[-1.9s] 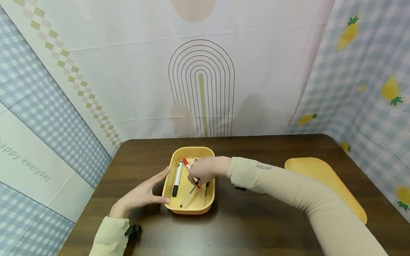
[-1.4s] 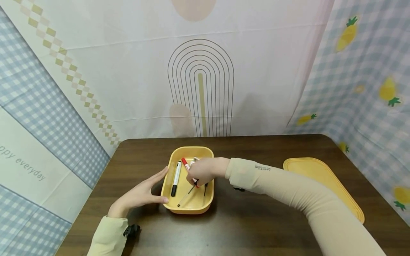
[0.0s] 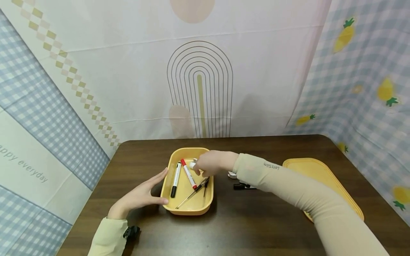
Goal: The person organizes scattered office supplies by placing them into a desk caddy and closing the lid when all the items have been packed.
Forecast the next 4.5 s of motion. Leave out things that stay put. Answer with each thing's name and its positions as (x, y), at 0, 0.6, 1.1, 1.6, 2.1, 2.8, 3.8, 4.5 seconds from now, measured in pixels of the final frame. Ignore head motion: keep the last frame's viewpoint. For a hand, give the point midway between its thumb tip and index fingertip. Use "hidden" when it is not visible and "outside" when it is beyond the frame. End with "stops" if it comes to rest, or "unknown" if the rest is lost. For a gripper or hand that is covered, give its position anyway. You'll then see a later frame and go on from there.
right hand: (203, 176) (215, 161) (225, 158) (240, 160) (246, 167) (250, 174) (252, 182) (253, 192)

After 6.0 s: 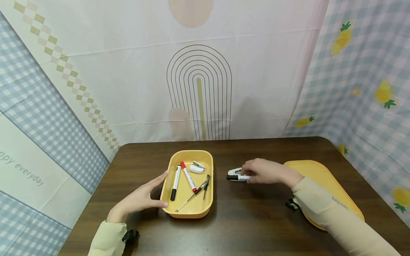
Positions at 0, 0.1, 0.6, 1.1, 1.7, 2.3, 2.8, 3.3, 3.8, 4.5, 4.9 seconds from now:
black-capped marker with printed label: (246, 178) (245, 175) (235, 162) (216, 154) (197, 160) (185, 169) (184, 176) (186, 184) (191, 186) (198, 187) (198, 187)
right hand: (247, 179) (246, 177) (235, 165) (219, 157) (201, 161) (191, 166) (190, 170) (190, 178) (195, 181) (196, 179) (196, 175)

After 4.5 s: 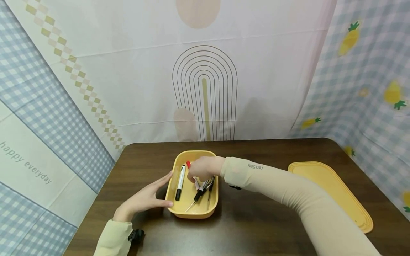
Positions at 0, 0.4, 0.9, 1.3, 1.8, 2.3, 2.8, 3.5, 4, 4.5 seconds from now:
right hand: (201, 180) (200, 175) (208, 166) (216, 159) (226, 153) (228, 158) (234, 159) (236, 166) (236, 171) (237, 172)

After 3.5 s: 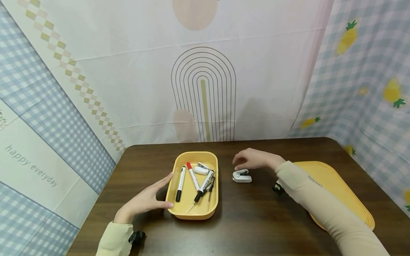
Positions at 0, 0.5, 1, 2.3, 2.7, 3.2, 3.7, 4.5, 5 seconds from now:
small white stapler: (242, 177) (242, 177) (242, 177) (242, 181) (243, 183) (244, 179) (244, 164) (235, 148) (219, 144)
right hand: (236, 167) (236, 172) (237, 173) (240, 182) (242, 185) (243, 180) (243, 166) (234, 150) (219, 146)

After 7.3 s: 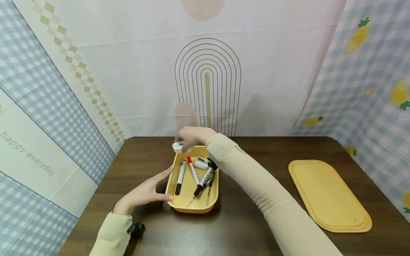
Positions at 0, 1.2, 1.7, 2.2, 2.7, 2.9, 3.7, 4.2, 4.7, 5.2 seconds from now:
small white stapler: (179, 146) (186, 156) (185, 163) (185, 163) (185, 165) (186, 166) (189, 168) stops
red-capped white marker: (193, 171) (193, 171) (193, 171) (188, 176) stops
left hand: (175, 181) (175, 181) (175, 182) (175, 182) (174, 182) (174, 182) (174, 182) (174, 182) (174, 182) (163, 147)
right hand: (181, 149) (188, 158) (187, 165) (185, 167) (186, 167) (187, 168) (191, 167) (201, 173) (228, 180) (267, 141)

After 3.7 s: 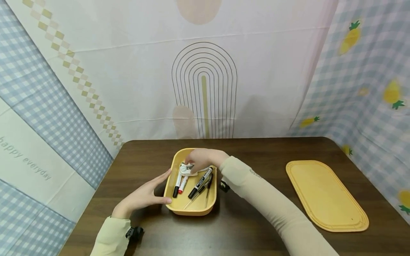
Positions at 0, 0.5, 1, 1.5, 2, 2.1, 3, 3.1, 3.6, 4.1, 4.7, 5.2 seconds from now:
left hand: (173, 184) (173, 184) (173, 184) (162, 149) (163, 135) (167, 141) (169, 155) unknown
right hand: (190, 169) (200, 174) (226, 180) (264, 142) (264, 130) (262, 137) (267, 161) (268, 160) (291, 158) (322, 171) (325, 174) (330, 178)

